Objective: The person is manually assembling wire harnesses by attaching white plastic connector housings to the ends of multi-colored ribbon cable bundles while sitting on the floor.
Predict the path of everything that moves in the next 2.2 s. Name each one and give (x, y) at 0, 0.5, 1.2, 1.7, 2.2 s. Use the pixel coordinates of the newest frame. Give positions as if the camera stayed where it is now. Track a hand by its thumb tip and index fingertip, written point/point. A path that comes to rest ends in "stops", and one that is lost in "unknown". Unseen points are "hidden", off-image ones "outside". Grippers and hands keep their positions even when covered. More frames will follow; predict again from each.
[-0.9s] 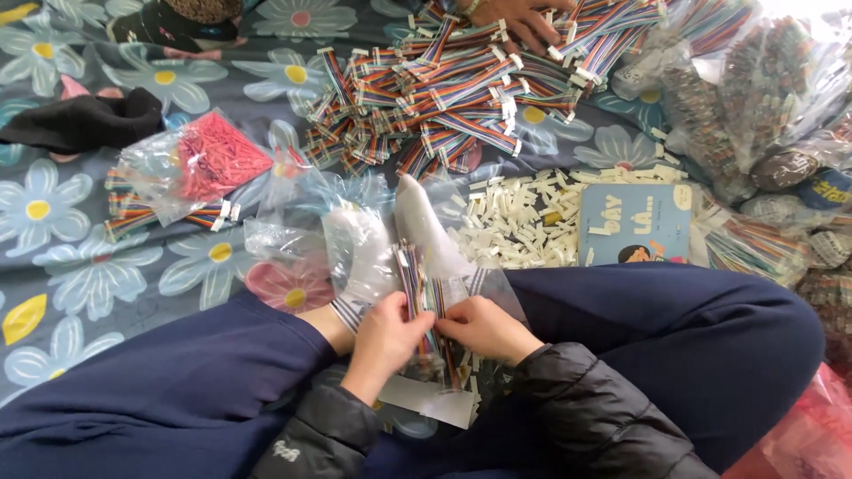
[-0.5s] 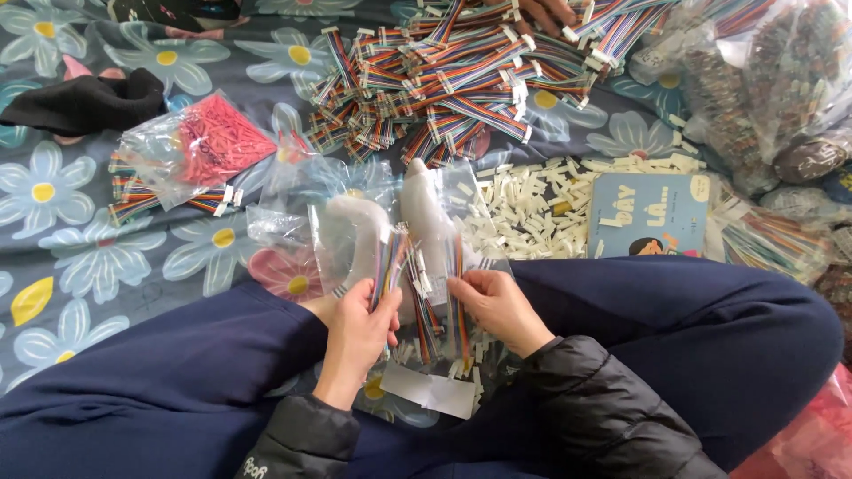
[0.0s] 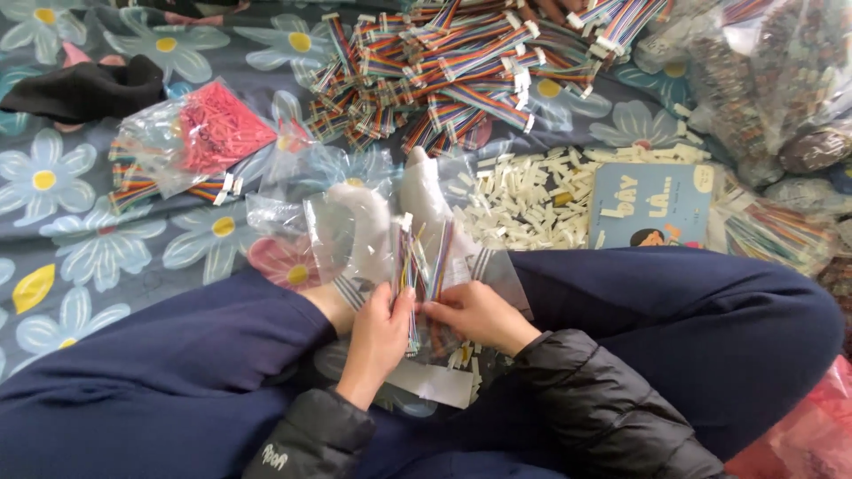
bundle of multi-colored ribbon cables: (406, 282) (404, 283) (356, 260) (360, 257) (364, 251)
left hand: (411, 288)/(405, 313) (415, 293)/(420, 304) (381, 264)/(371, 275) (380, 265)/(373, 281) (394, 264)/(371, 283)
right hand: (429, 312)/(444, 328) (431, 310)/(440, 329) (407, 256)/(400, 228) (392, 262)/(410, 257) (471, 178)/(466, 209)

